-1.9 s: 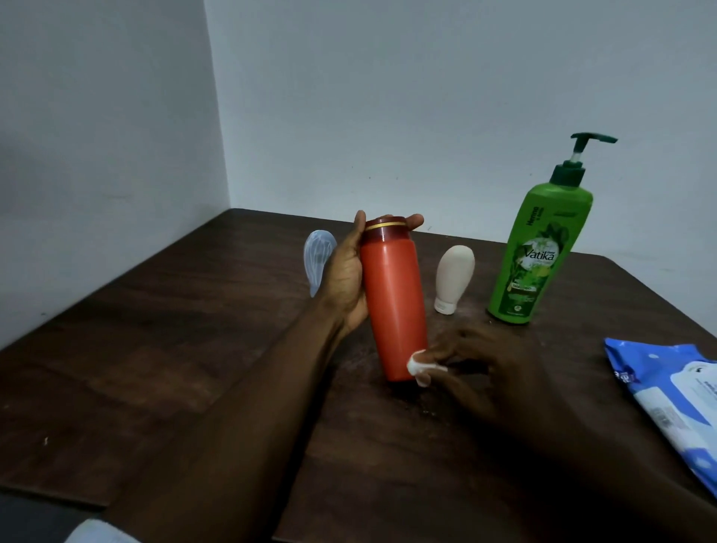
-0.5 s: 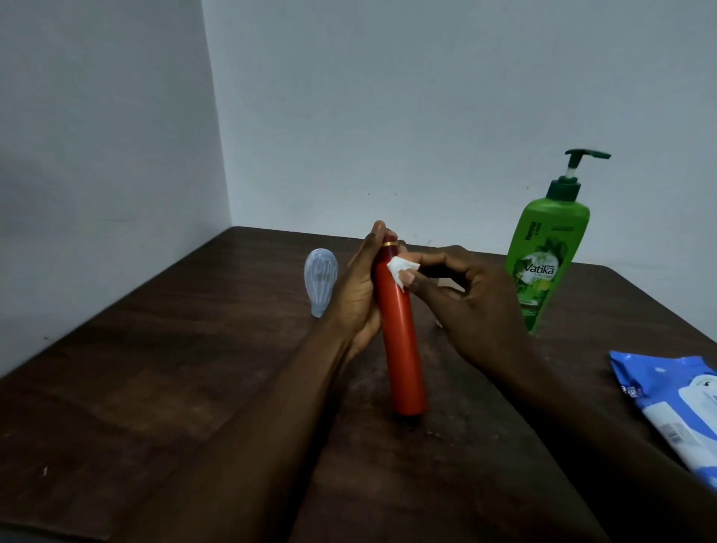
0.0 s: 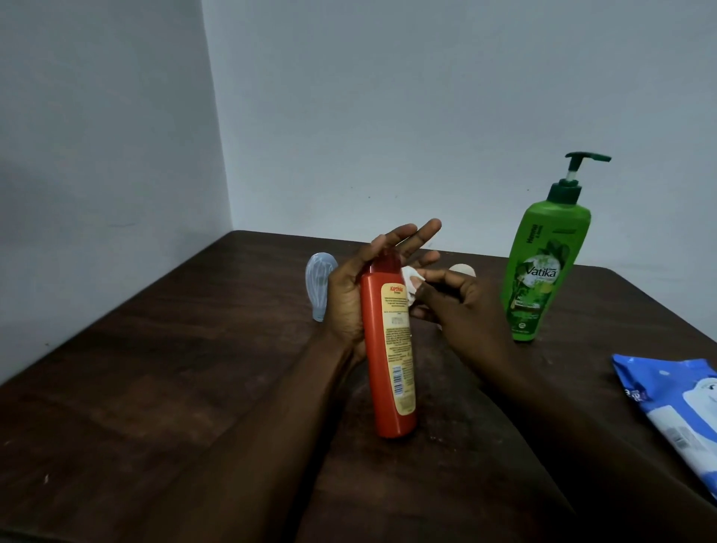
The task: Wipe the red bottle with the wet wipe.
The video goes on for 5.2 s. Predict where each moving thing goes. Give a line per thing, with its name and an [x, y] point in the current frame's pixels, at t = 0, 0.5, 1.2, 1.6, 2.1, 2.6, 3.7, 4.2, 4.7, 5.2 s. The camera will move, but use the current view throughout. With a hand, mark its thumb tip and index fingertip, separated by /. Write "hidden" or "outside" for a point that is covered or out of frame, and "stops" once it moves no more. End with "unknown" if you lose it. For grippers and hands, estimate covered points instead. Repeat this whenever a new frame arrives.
red shampoo bottle: [397, 335] [394, 340] [387, 334] [399, 327] [407, 315] [403, 316] hidden hidden [406, 317] [402, 321]
white wet wipe: [411, 282] [412, 277] [419, 396] [432, 333] [466, 343] [437, 353] hidden hidden [481, 364] [464, 355]
right hand: [415, 281]/[407, 271] [416, 279]/[416, 265] [421, 400]/[417, 384] [435, 341]/[433, 321] [468, 356]/[481, 327] [459, 362]/[452, 334] unknown

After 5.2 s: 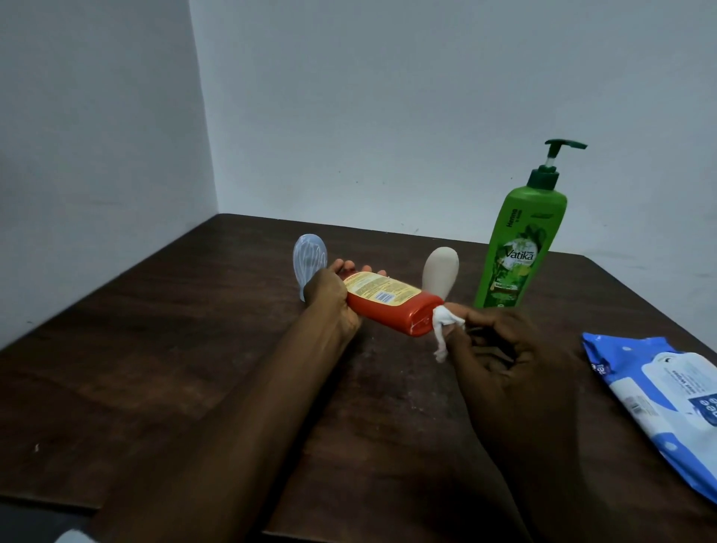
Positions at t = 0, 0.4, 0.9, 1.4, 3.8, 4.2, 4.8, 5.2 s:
white wet wipe: [444, 326] [442, 351] [416, 328] [451, 356] hidden hidden hidden hidden
right hand: [443, 321]/[451, 305] [445, 356]/[447, 333] [418, 335]/[423, 304] [455, 351]/[449, 339] unknown

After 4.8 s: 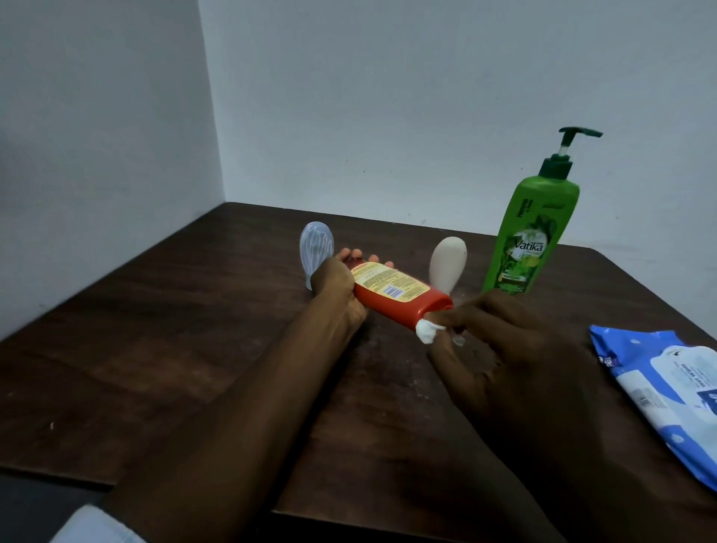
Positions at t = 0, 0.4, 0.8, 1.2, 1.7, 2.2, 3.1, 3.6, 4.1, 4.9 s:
red shampoo bottle: hidden hidden hidden hidden [395, 294] [402, 297] [428, 305] [424, 311] [427, 308] [432, 305]
white wet wipe: hidden hidden hidden hidden [477, 326] [442, 323] [463, 235] [428, 234] [454, 244] [429, 235]

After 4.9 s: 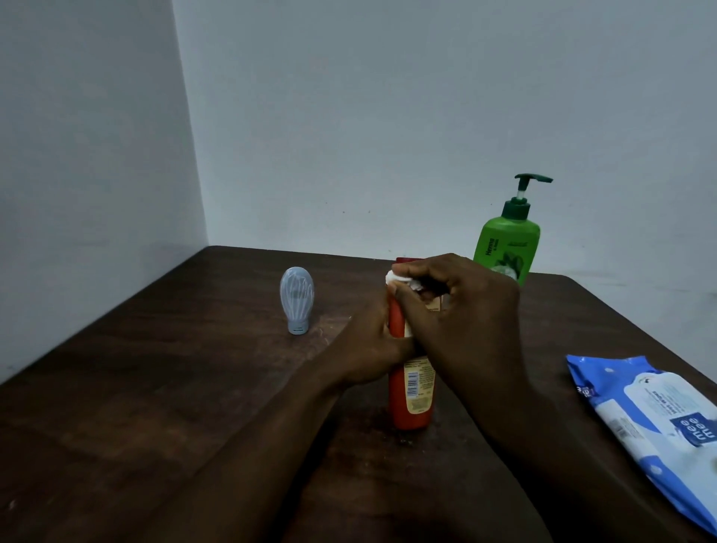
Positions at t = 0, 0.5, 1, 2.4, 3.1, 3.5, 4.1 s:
white wet wipe: [400, 280] [490, 267] [452, 276] [460, 276] [410, 274] [459, 295] [458, 280]
left hand: [422, 340]/[426, 299] [442, 338]/[431, 295] [449, 342]/[437, 285] [422, 346]/[441, 314] [422, 337]/[435, 307] [427, 344]/[441, 303] [427, 342]/[434, 305]
right hand: [402, 282]/[401, 260] [503, 258]/[506, 241] [472, 274]/[468, 252] [459, 290]/[471, 260] [421, 287]/[416, 255] [461, 291]/[456, 276] [475, 289]/[468, 264]

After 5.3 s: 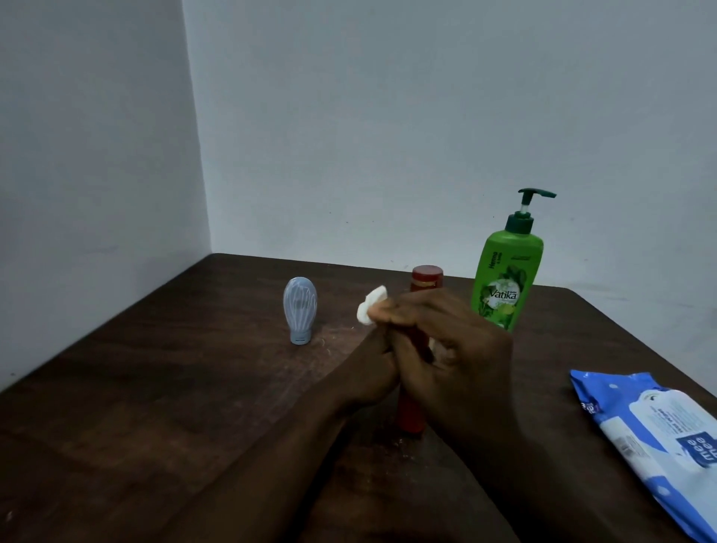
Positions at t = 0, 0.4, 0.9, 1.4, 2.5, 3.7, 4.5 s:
red shampoo bottle: [419, 348] [421, 351] [440, 352] [448, 354] [438, 355] [439, 342] [444, 341]
white wet wipe: [371, 305] [458, 302] [487, 288] [486, 299] [426, 282] [438, 278] [443, 273]
left hand: [391, 363]/[403, 344] [440, 354]/[444, 305] [469, 358]/[448, 293] [462, 366]/[455, 304] [448, 364]/[450, 310] [449, 359]/[445, 296] [450, 361]/[451, 303]
right hand: [393, 325]/[383, 303] [460, 320]/[478, 284] [483, 308]/[503, 277] [481, 318]/[497, 293] [432, 290]/[433, 268] [437, 278]/[434, 280] [436, 268]/[439, 280]

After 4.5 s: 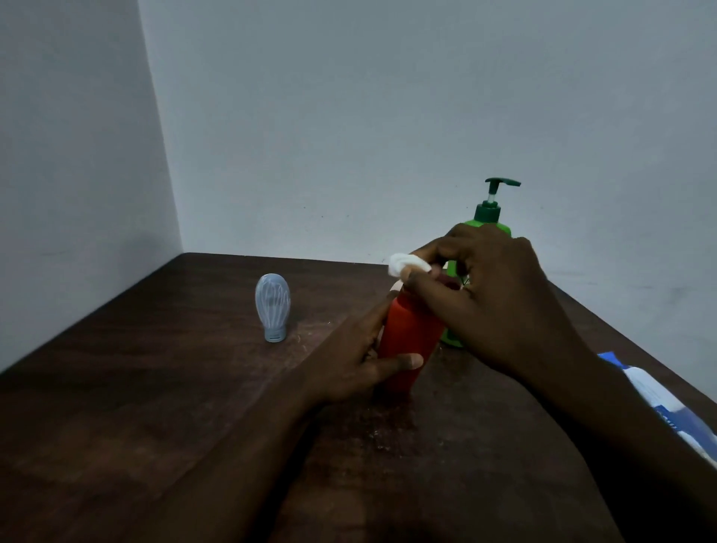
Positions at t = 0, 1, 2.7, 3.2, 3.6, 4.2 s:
red shampoo bottle: [413, 333] [419, 336] [395, 347] [389, 343] [398, 344] [395, 343]
white wet wipe: [407, 264] [421, 273] [397, 368] [393, 288] [393, 285] [405, 412]
left hand: [420, 352]/[420, 294] [426, 353]/[429, 295] [347, 279]/[405, 309] [381, 292]/[408, 296] [357, 278]/[392, 281] [366, 289]/[403, 292]
right hand: [399, 259]/[404, 272] [418, 254]/[437, 292] [400, 382]/[396, 365] [393, 293]/[393, 280] [395, 286]/[394, 272] [419, 422]/[405, 399]

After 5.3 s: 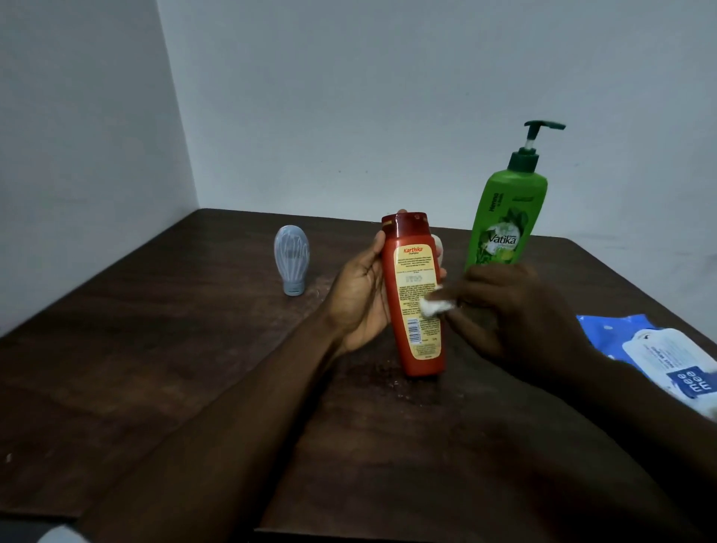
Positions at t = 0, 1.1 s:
red shampoo bottle: [413, 296] [393, 272]
white wet wipe: [435, 305] [404, 313]
left hand: [385, 240]/[429, 248] [373, 222]/[401, 225]
right hand: [446, 311]/[436, 292] [397, 320]/[407, 309]

